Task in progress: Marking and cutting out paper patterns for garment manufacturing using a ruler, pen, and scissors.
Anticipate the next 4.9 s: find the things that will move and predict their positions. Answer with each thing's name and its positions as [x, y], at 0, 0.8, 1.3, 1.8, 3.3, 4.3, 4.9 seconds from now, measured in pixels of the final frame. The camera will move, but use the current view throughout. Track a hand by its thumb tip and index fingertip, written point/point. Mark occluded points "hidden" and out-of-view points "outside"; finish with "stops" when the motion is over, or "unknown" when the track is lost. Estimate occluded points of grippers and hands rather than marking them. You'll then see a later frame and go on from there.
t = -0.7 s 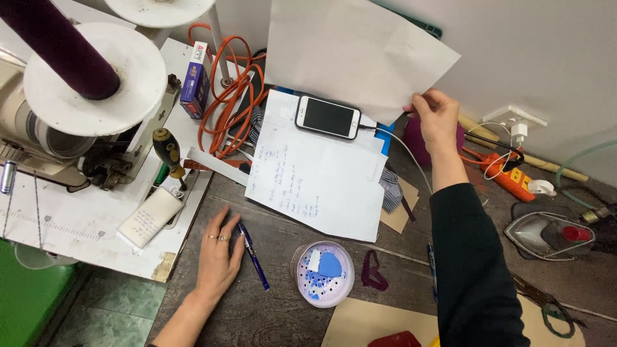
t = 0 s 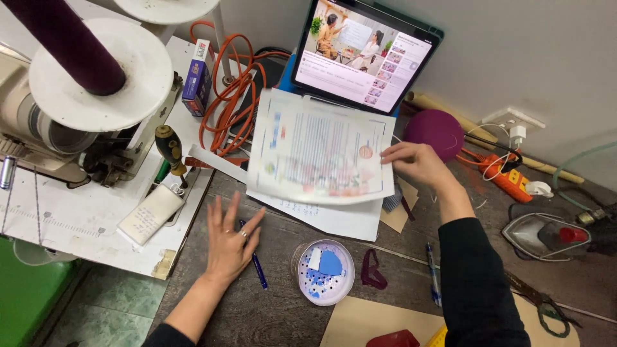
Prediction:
white paper sheet with a printed floral letter on one side: [323, 152] [315, 162] [314, 162] [310, 161] [336, 162] [368, 55] [351, 59]
left hand: [258, 228]/[265, 210] [272, 221]/[274, 198] [271, 221]/[271, 196] [271, 219]/[269, 196] [252, 138]/[256, 120] [220, 274]/[225, 267] [224, 273]/[229, 267]
right hand: [394, 164]/[383, 161] [333, 104]/[339, 77] [327, 99]/[332, 72] [292, 90]/[294, 62] [389, 202]/[383, 172] [418, 77]/[425, 83] [440, 121]/[437, 116]

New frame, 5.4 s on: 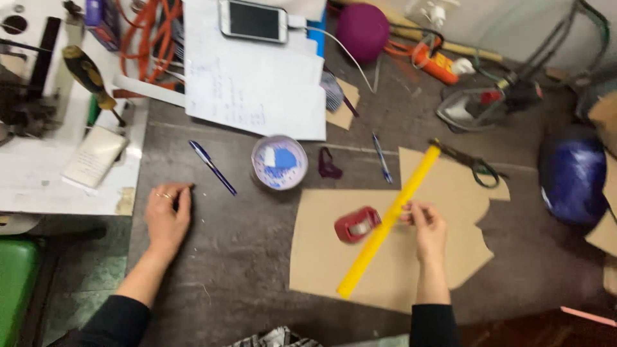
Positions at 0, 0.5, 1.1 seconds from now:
left hand: [185, 189]/[189, 190] [247, 265]/[254, 258] [361, 278]/[356, 263]
right hand: [412, 203]/[408, 203] [396, 242]/[391, 239] outside

